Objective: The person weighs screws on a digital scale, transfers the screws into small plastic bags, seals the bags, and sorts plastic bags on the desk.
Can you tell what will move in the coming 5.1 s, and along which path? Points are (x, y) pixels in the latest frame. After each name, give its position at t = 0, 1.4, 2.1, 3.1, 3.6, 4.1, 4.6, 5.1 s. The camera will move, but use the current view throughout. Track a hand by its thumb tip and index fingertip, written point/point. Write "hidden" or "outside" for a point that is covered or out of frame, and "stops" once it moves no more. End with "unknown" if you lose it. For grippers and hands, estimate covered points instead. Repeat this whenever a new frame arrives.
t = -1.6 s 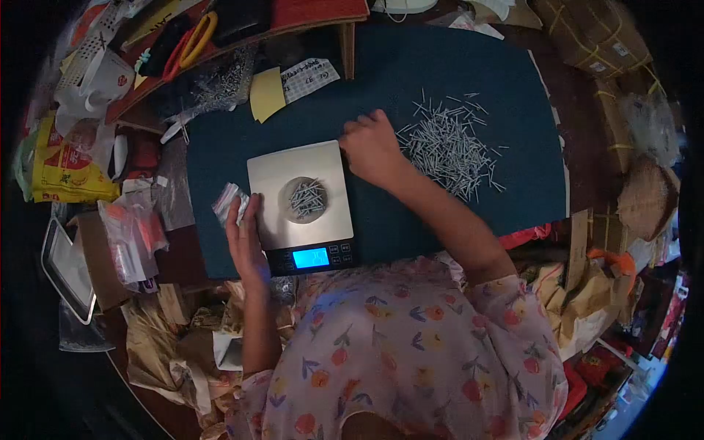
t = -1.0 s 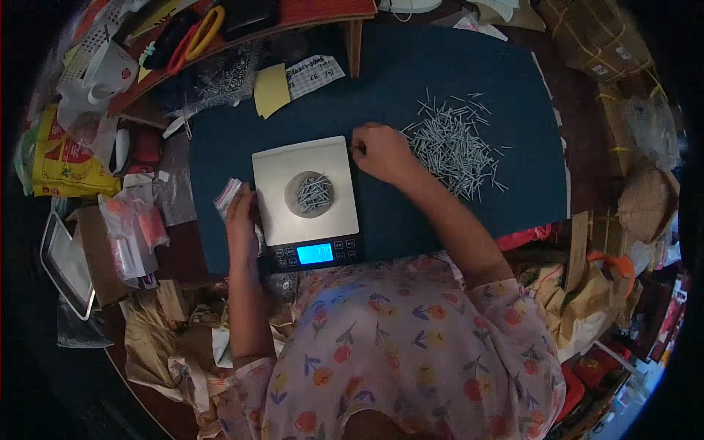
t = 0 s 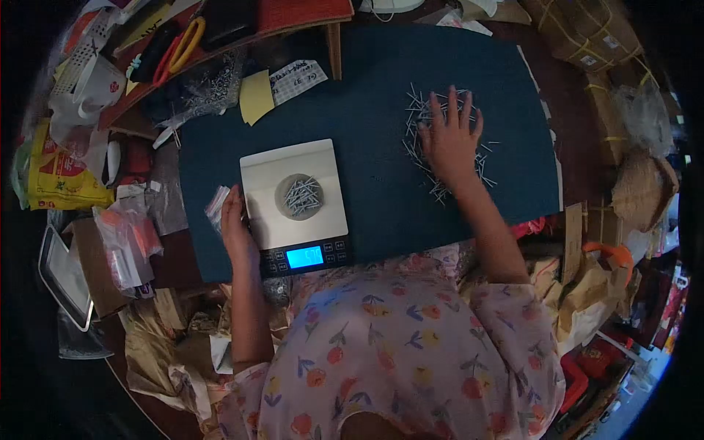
digital scale: (295, 207) (335, 177) stops
stack of small clear zip bags: (218, 207) (263, 229) (258, 221) (260, 228) (216, 189) (243, 193) stops
small clear zip bag: hidden hidden hidden hidden hidden hidden (302, 216) (343, 243)
left hand: (235, 199)/(238, 185) (252, 215)/(235, 196) (242, 215)/(217, 203) (243, 226)/(229, 214) (215, 214)/(200, 196) (245, 225)/(243, 215) (276, 225)/(282, 213) (348, 252)/(335, 247)
right hand: (432, 119)/(437, 95) (405, 150)/(399, 133) (395, 152)/(388, 135) (409, 136)/(412, 126) (428, 143)/(428, 132) (427, 146)/(423, 134) (349, 204)/(345, 184) (354, 243)/(361, 237)

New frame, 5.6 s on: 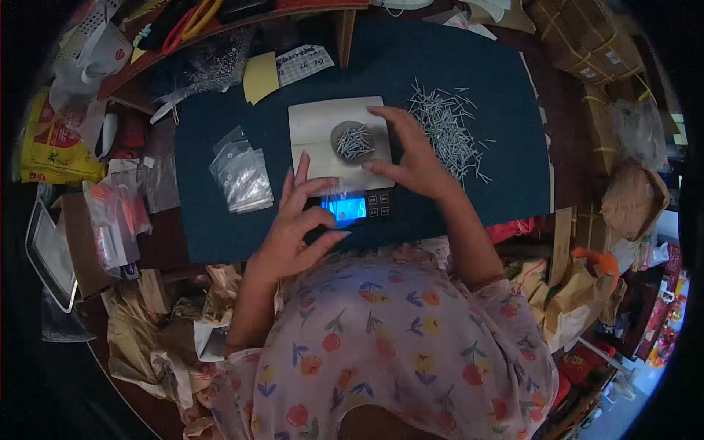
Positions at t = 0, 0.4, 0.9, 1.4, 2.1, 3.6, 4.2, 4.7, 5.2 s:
small clear plastic cup: (353, 142) (362, 146) (357, 163) (354, 146) stops
small clear zip bag: (339, 206) (339, 188) (341, 190) (339, 202) (346, 215) hidden hidden hidden hidden
bunch of silver screws: (353, 143) (359, 144) (349, 174) (339, 206) (347, 219) hidden hidden hidden hidden
bunch of silver screws: hidden hidden hidden hidden hidden (383, 120) (354, 148) stops
left hand: (338, 225)/(329, 224) (329, 209)/(329, 200) (337, 195)/(340, 187) (327, 210)/(327, 201) (328, 229)/(320, 225) (260, 225)/(256, 214) (259, 214)/(258, 204) (261, 211)/(261, 199) (266, 203)/(265, 194)
right hand: (366, 159)/(370, 121) (360, 174)/(357, 128) (367, 186)/(349, 141) (359, 196)/(358, 183) (360, 228)/(367, 220) (390, 125)/(384, 111) (409, 91)/(400, 87) (372, 100)/(375, 102) (394, 129)/(394, 132)

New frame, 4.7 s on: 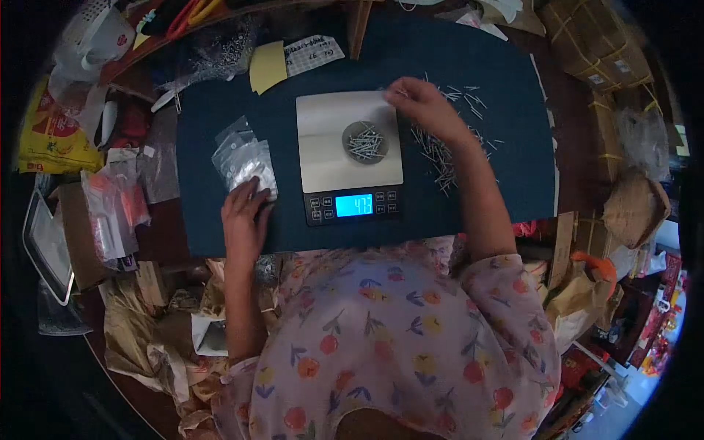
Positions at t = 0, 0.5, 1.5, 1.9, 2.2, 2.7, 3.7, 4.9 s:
small clear zip bag: hidden hidden (354, 217) (317, 188) (303, 191) (292, 192) (306, 169) (351, 178)
bunch of silver screws: (364, 143) (364, 143) (364, 143) (364, 143) (364, 143) (364, 143) (364, 143) (345, 168)
left hand: (265, 204)/(265, 192) (270, 196)/(270, 187) (353, 208)/(340, 207) (316, 201)/(304, 206) (295, 209)/(289, 208) (294, 209)/(290, 208) (308, 193)/(304, 189) (336, 189)/(340, 183)
right hand: (385, 94)/(387, 97) (406, 126)/(406, 129) (353, 195)/(358, 192) (399, 136)/(397, 130) (441, 128)/(445, 120) (437, 97)/(442, 89) (369, 168)/(373, 119) (385, 183)/(368, 126)

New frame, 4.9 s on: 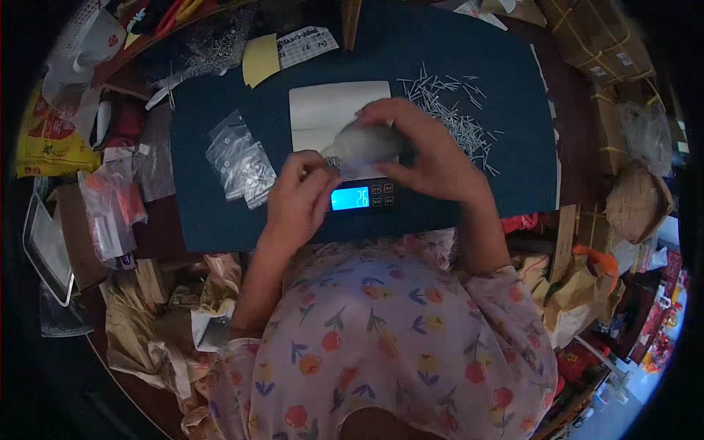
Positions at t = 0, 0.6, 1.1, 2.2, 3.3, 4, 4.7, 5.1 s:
small clear plastic cup: (366, 144) (352, 135) (352, 135) (352, 135) (352, 135) (358, 140) (330, 143) (359, 144)
small clear zip bag: (344, 170) (337, 206) (345, 215) hidden hidden hidden hidden hidden
bunch of silver screws: (337, 161) (337, 211) (345, 220) hidden hidden hidden hidden hidden
bunch of silver screws: hidden hidden hidden (455, 111) (361, 142) (359, 139) (332, 141) (357, 146)
left hand: (330, 182)/(333, 176) (336, 214)/(331, 199) (334, 220)/(328, 216) (257, 223)/(252, 216) (278, 214)/(274, 207) (351, 165)/(351, 115) (342, 163)/(305, 133) (361, 199)/(339, 168)
right hand: (379, 175)/(360, 116) (361, 203)/(365, 193) (359, 222)/(376, 208) (450, 119)/(448, 104) (367, 135)/(359, 122) (371, 153)/(375, 134) (393, 118)/(389, 105) (385, 149)/(381, 134)

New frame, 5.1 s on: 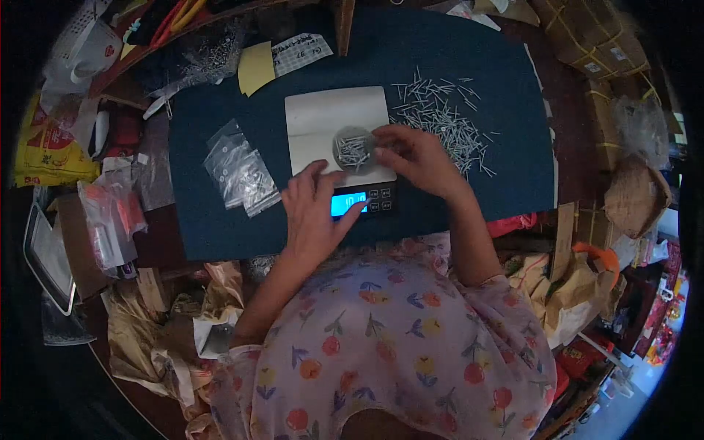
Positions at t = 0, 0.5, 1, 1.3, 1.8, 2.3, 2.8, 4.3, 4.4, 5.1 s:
small clear zip bag: hidden hidden (261, 176) (271, 178) (272, 172) (265, 190) (281, 216) (314, 203) (327, 197) (332, 189)
bunch of silver screws: (353, 152) (353, 149) (353, 149) (353, 149) (353, 149) (353, 149) (353, 149) (352, 149) (355, 152) (333, 191)
left hand: (358, 204)/(336, 174) (270, 208)/(263, 194) (264, 203)/(263, 195) (276, 202)/(278, 195) (263, 199)/(271, 184) (252, 199)/(258, 186) (281, 207)/(273, 208) (312, 221)/(309, 215) (324, 217)/(321, 211) (330, 208)/(324, 201)
right hand: (381, 154)/(377, 139) (433, 128)/(438, 108) (454, 124)/(451, 116) (405, 134)/(402, 118) (415, 125)/(422, 115) (430, 120)/(434, 114) (436, 116)/(435, 104) (357, 172)/(362, 123) (360, 186)/(359, 129) (368, 174)/(363, 126)

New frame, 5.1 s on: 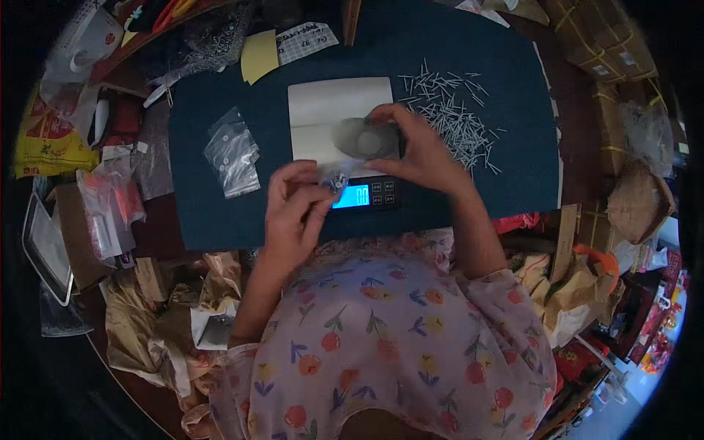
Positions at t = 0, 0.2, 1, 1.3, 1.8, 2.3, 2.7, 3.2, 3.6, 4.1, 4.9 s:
small clear zip bag: (334, 180) (339, 189) (346, 206) (288, 232) hidden hidden hidden hidden hidden hidden hidden
small clear zip bag: hidden hidden hidden hidden hidden hidden hidden hidden (252, 166) (261, 167) (349, 195)
bunch of silver screws: (336, 183) (340, 192) (345, 210) (288, 234) hidden hidden hidden hidden hidden hidden hidden
bunch of silver screws: hidden hidden hidden hidden (433, 126) (462, 110) (390, 111) (360, 146) (360, 146) (360, 146) hidden
left hand: (331, 200)/(326, 193) (322, 205)/(317, 197) (327, 221)/(315, 218) (269, 246)/(261, 243) (259, 228)/(250, 217) (265, 218)/(259, 208) (265, 218)/(261, 209) (260, 212)/(258, 200) (250, 195)/(252, 181) (251, 188)/(255, 176) (346, 189)/(335, 176)
right hand: (372, 166)/(368, 116) (364, 181)/(364, 146) (363, 218)/(372, 204) (430, 132)/(437, 117) (432, 140)/(437, 111) (459, 116)/(460, 99) (388, 117)/(381, 96) (399, 119)/(393, 98) (454, 116)/(452, 102) (434, 118)/(430, 107) (345, 172)/(343, 173)

